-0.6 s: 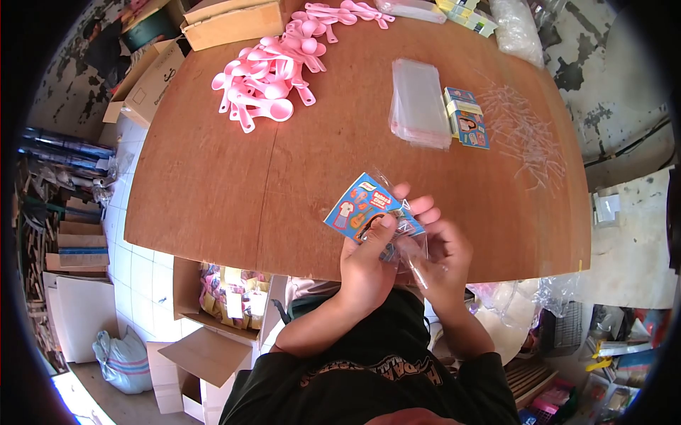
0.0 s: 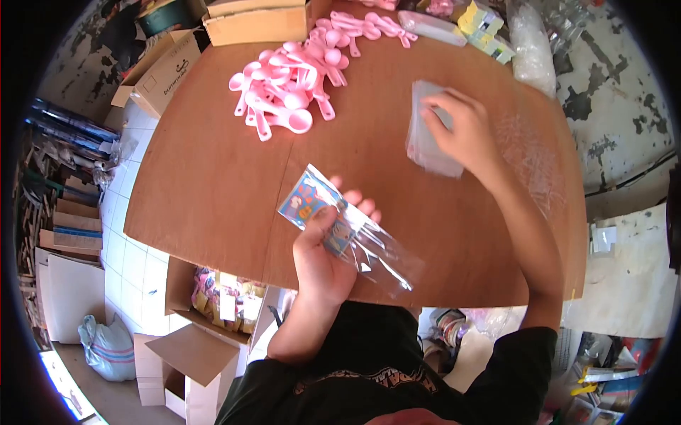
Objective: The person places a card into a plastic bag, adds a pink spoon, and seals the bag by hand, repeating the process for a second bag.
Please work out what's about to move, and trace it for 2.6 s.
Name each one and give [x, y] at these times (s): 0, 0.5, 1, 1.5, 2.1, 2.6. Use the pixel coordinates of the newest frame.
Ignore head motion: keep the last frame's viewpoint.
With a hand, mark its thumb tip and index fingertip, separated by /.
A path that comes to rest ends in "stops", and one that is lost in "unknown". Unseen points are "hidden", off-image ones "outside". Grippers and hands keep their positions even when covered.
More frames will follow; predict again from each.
clear plastic bag with blue card: [346, 231] [352, 224] [355, 228] [355, 234] [355, 236] [313, 221]
pink plastic spoon: hidden hidden hidden [375, 51] [368, 52] [429, 176]
pink plastic spoon: hidden hidden [380, 34] [336, 94] [337, 100] [337, 100]
large pink plastic spoon: hidden hidden [386, 31] [346, 98] [343, 115] [343, 115]
left hand: [330, 209]/[337, 182] [346, 206]/[354, 182] [346, 206]/[357, 182] [344, 212]/[354, 184] [343, 214]/[353, 185] [260, 198]/[274, 164]
right hand: [431, 111]/[429, 101] [395, 37]/[396, 19] [397, 50]/[382, 42] [355, 130]/[335, 117] [376, 66]/[370, 64] [460, 226]/[435, 173]

